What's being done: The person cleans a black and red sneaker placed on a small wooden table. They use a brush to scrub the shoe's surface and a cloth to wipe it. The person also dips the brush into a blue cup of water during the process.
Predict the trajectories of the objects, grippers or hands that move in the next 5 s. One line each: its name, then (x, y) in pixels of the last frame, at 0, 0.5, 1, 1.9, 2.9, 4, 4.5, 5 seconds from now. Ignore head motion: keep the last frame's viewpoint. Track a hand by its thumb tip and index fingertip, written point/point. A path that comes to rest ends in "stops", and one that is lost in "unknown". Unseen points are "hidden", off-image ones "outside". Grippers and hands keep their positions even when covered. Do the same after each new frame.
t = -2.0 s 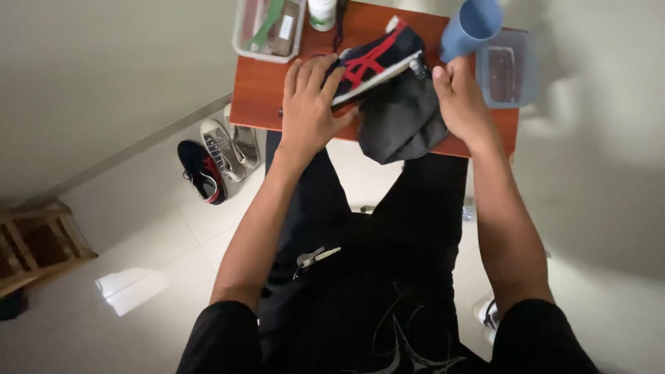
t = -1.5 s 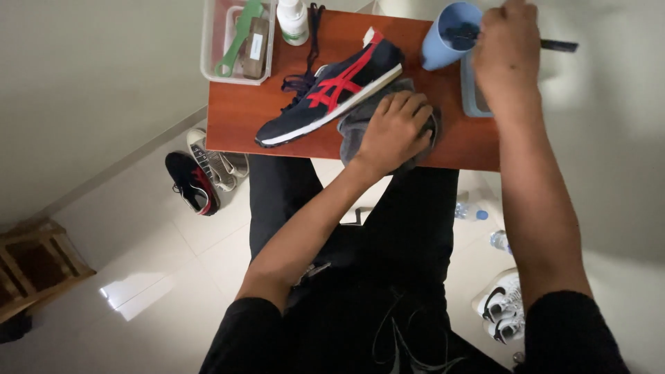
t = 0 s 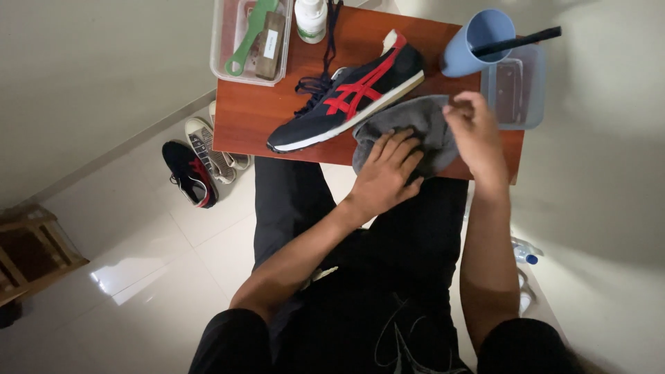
gray cloth: (409, 133) (403, 135) (390, 150) (397, 150) (390, 156) (397, 152) (405, 150) (415, 154)
black toothbrush: (514, 43) (514, 43) (514, 43) (514, 43) (514, 43) (514, 43) (514, 43) (502, 49)
left hand: (424, 178)/(422, 153) (418, 183)/(421, 157) (362, 198)/(357, 180) (312, 158)/(298, 132) (313, 157)/(302, 135) (291, 150)/(288, 121) (334, 136)/(323, 93) (465, 139)/(473, 119)
right hand: (446, 104)/(458, 100) (434, 108)/(438, 105) (425, 128)/(415, 118) (335, 138)/(340, 145) (390, 92)/(395, 96) (440, 105)/(443, 106) (453, 101)/(465, 93) (517, 61)/(511, 44)

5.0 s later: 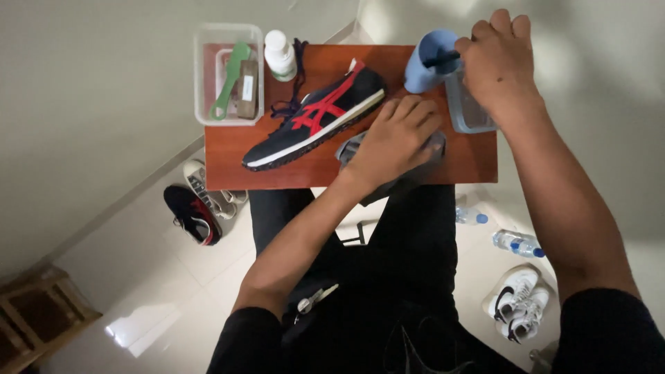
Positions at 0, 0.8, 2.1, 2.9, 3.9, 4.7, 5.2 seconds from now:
black and red sneaker: (316, 118) (316, 118) (316, 118) (316, 118) (322, 124) (317, 136) (317, 136)
gray cloth: (393, 161) (378, 165) stops
black toothbrush: (457, 56) (499, 116) (494, 108) (500, 119) (420, 114) (404, 124) (427, 118)
left hand: (433, 140)/(436, 121) (453, 135)/(461, 136) (459, 141)/(467, 142) (457, 143)/(467, 143) (315, 138)/(321, 117) (338, 151)/(318, 129) (334, 159)/(316, 128)
right hand: (473, 64)/(464, 50) (510, 144)/(509, 132) (503, 126)/(502, 122) (522, 135)/(512, 142) (430, 108)/(437, 130) (372, 123)/(395, 134) (401, 112)/(419, 127)

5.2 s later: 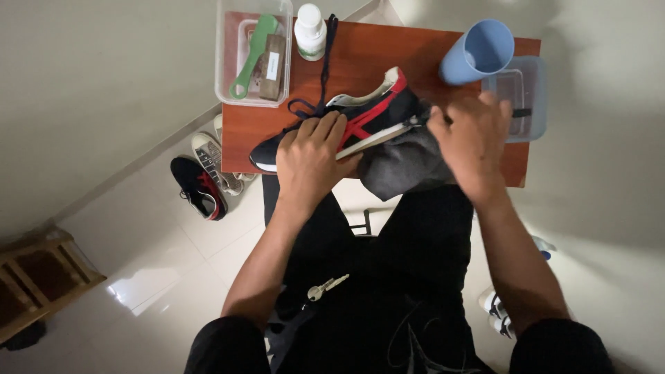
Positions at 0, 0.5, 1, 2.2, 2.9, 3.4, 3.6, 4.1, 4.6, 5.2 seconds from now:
black toothbrush: (462, 117) (433, 124) (449, 114) (451, 116) (440, 122) (439, 123) (466, 116) (457, 121) (435, 124) (443, 123)
left hand: (356, 152)/(341, 118) (358, 146)/(340, 118) (353, 144)/(335, 117) (350, 146)/(330, 124) (351, 137)/(339, 119) (356, 143)/(337, 120) (345, 141)/(338, 121) (346, 153)/(333, 127) (351, 156)/(341, 126) (353, 150)/(346, 112)
right hand: (434, 108)/(451, 125) (405, 116)/(417, 133) (422, 101)/(436, 109) (425, 99)/(435, 113) (410, 111)/(421, 124) (408, 113)/(421, 133) (442, 100)/(450, 121) (431, 101)/(440, 130) (408, 110)/(417, 128) (415, 105)/(424, 129)

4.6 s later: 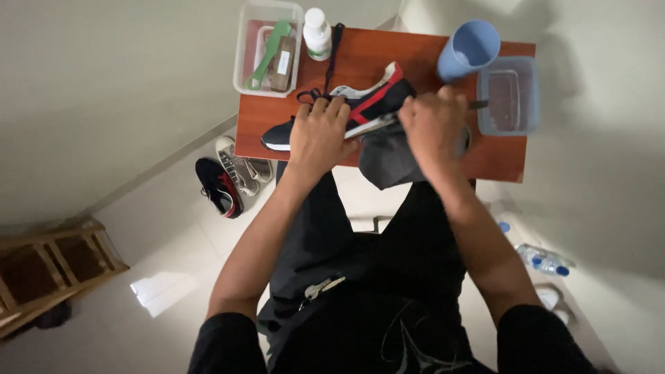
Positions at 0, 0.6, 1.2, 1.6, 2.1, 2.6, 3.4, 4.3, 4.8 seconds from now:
black toothbrush: (434, 112) (441, 110) (445, 114) (434, 114) (457, 99) (447, 104) (482, 96) (456, 104) (438, 108)
left hand: (354, 141)/(344, 111) (356, 136)/(349, 98) (356, 135)/(348, 99) (355, 135)/(348, 96) (354, 133)/(348, 93) (357, 131)/(349, 94) (358, 133)/(349, 94) (360, 132)/(350, 95) (361, 128)/(348, 94)
right hand: (408, 98)/(417, 116) (414, 93)/(424, 118) (417, 109)/(419, 121) (413, 98)/(419, 121) (436, 85)/(440, 106) (422, 93)/(426, 112) (457, 81)/(461, 100) (432, 93)/(435, 107) (413, 96)/(420, 115)

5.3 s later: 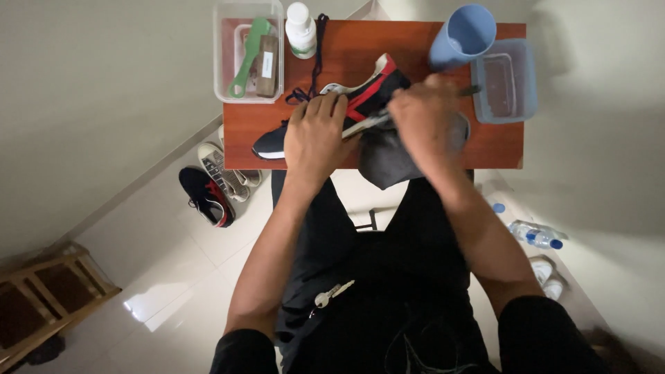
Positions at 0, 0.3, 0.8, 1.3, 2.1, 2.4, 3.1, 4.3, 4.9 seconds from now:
black toothbrush: (426, 104) (435, 101) (443, 95) (439, 100) (434, 98) (437, 98) (459, 89) (453, 94) (435, 103)
right hand: (397, 97)/(405, 109) (413, 87)/(422, 111) (413, 90)/(421, 106) (412, 90)/(418, 104) (413, 82)/(418, 109) (404, 93)/(410, 112) (435, 76)/(445, 98) (424, 82)/(428, 104) (405, 94)/(411, 113)

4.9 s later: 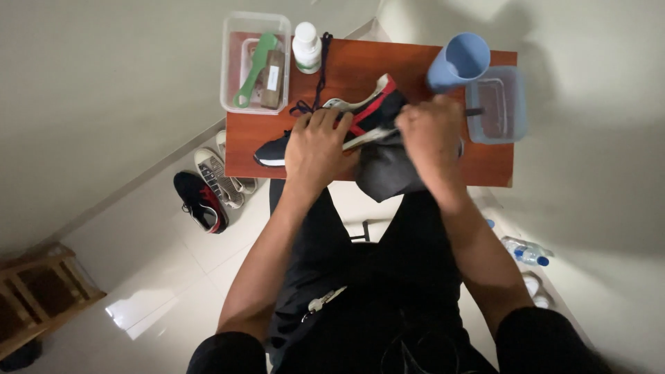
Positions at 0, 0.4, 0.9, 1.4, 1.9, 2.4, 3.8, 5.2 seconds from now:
black toothbrush: (431, 122) (435, 120) (428, 121) (443, 120) (448, 118) (443, 117) (446, 117) (424, 121)
right hand: (403, 112)/(408, 130) (404, 107)/(411, 127) (399, 113)/(411, 130) (417, 107)/(423, 126) (424, 103)/(430, 122) (413, 104)/(417, 123) (419, 105)/(426, 121) (393, 113)/(400, 129)

